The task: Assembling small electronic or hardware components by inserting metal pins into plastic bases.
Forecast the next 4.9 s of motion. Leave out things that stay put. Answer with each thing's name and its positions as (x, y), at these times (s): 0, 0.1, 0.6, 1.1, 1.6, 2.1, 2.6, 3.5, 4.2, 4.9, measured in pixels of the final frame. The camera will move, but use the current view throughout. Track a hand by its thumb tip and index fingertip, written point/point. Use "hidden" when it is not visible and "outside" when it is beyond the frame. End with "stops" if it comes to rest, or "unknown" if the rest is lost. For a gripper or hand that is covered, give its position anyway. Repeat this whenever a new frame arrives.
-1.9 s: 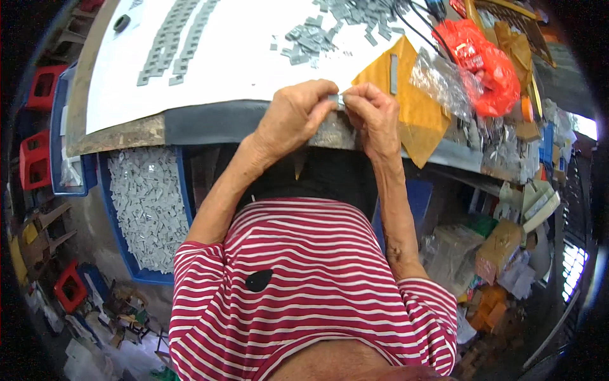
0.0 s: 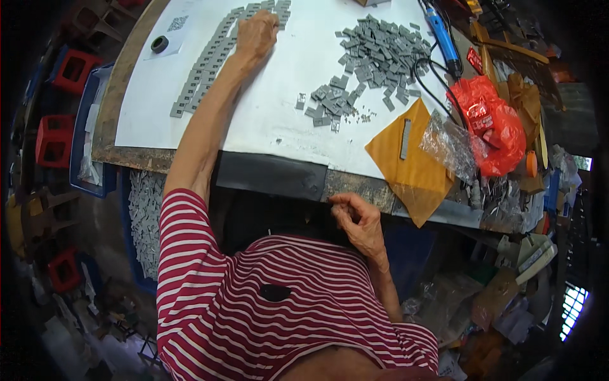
small gray plastic base: (300, 106) (300, 106) (299, 100) (308, 102) (306, 101) (304, 99) (325, 113) (357, 147) (352, 151) (355, 156)
tiny metal pin: hidden hidden hidden hidden hidden hidden (416, 125) (364, 158) (358, 160) (369, 157)
left hand: (277, 28)/(277, 24) (273, 29)/(274, 22) (298, 105)/(298, 89) (300, 108)/(307, 92) (296, 107)/(304, 92) (295, 102)/(302, 88) (319, 115)/(322, 111) (360, 152)/(359, 144) (353, 156)/(353, 148) (350, 156)/(359, 147)
right hand: (335, 211)/(333, 202) (336, 210)/(333, 201) (361, 206)/(356, 197) (419, 122)/(419, 118) (413, 122)/(414, 117) (415, 117)/(416, 114) (421, 126)/(415, 128) (369, 165)/(370, 158) (363, 159)/(361, 165) (376, 157)/(372, 162)

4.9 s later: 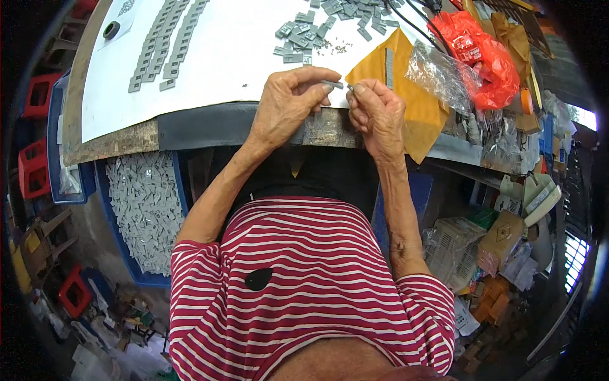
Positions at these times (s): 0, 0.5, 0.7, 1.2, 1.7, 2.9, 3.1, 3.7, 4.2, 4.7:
small gray plastic base: (333, 84) (335, 91) (334, 92) (327, 93) (326, 93) (257, 17) (240, 4) (241, 4) outside outside
left hand: (329, 88)/(337, 79) (328, 92)/(335, 80) (328, 93)/(333, 82) (326, 93)/(329, 83) (324, 91)/(328, 82) (262, 23)/(258, 18) (246, 10)/(241, 5) (244, 11)/(240, 4) outside outside
right hand: (358, 86)/(355, 93) (349, 90)/(348, 98) (347, 91)/(347, 98) (343, 91)/(344, 99) (339, 91)/(334, 92) (355, 101)/(345, 99) (360, 118)/(350, 114) (359, 137)/(350, 133) unknown

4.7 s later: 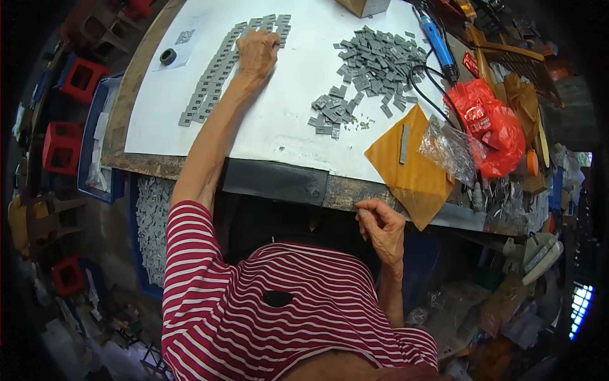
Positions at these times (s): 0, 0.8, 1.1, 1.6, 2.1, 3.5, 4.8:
small gray plastic base: hidden (318, 100) (320, 102) (336, 124) (351, 134) (350, 158) (349, 163)
tiny metal pin: hidden hidden hidden hidden hidden (379, 154) (355, 159)
left hand: (277, 47)/(278, 43) (318, 103)/(316, 93) (316, 104)/(316, 99) (332, 126)/(335, 117) (344, 135)/(347, 131) (350, 147)/(356, 146) (348, 152)/(352, 150)
right hand: (362, 212)/(358, 207) (393, 198)/(388, 194) (420, 140)/(417, 138) (411, 124)/(409, 120) (412, 122)/(411, 119) (382, 154)/(378, 159) (360, 163)/(361, 161)

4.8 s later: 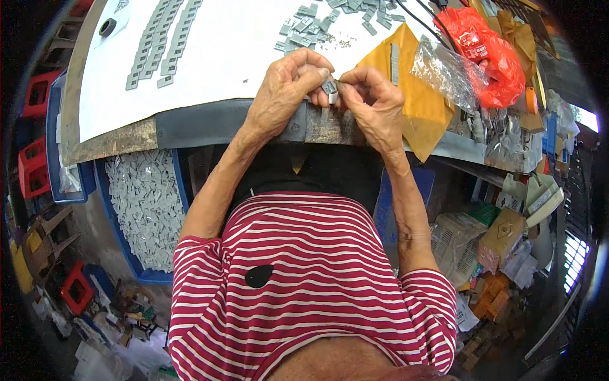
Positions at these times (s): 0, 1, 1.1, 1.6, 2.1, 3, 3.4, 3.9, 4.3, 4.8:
small gray plastic base: (329, 87) (331, 82) (331, 81) (331, 84) (335, 87) (335, 91) (334, 95) (338, 90) (341, 90) (301, 50)
left hand: (327, 73)/(331, 72) (322, 75)/(330, 68) (322, 76)/(329, 69) (326, 75)/(329, 69) (325, 81)/(332, 77) (328, 90)/(337, 77) (325, 93)/(337, 59) (331, 92)/(338, 70) (334, 94)/(338, 79) (297, 54)/(294, 41)
right hand: (343, 86)/(344, 84) (353, 81)/(347, 75) (353, 81)/(347, 76) (349, 86)/(342, 79) (347, 89)/(342, 83) (345, 92)/(343, 89) (346, 94)/(344, 92) (349, 90)/(348, 93) (357, 85)/(354, 90) (359, 92)/(351, 91)

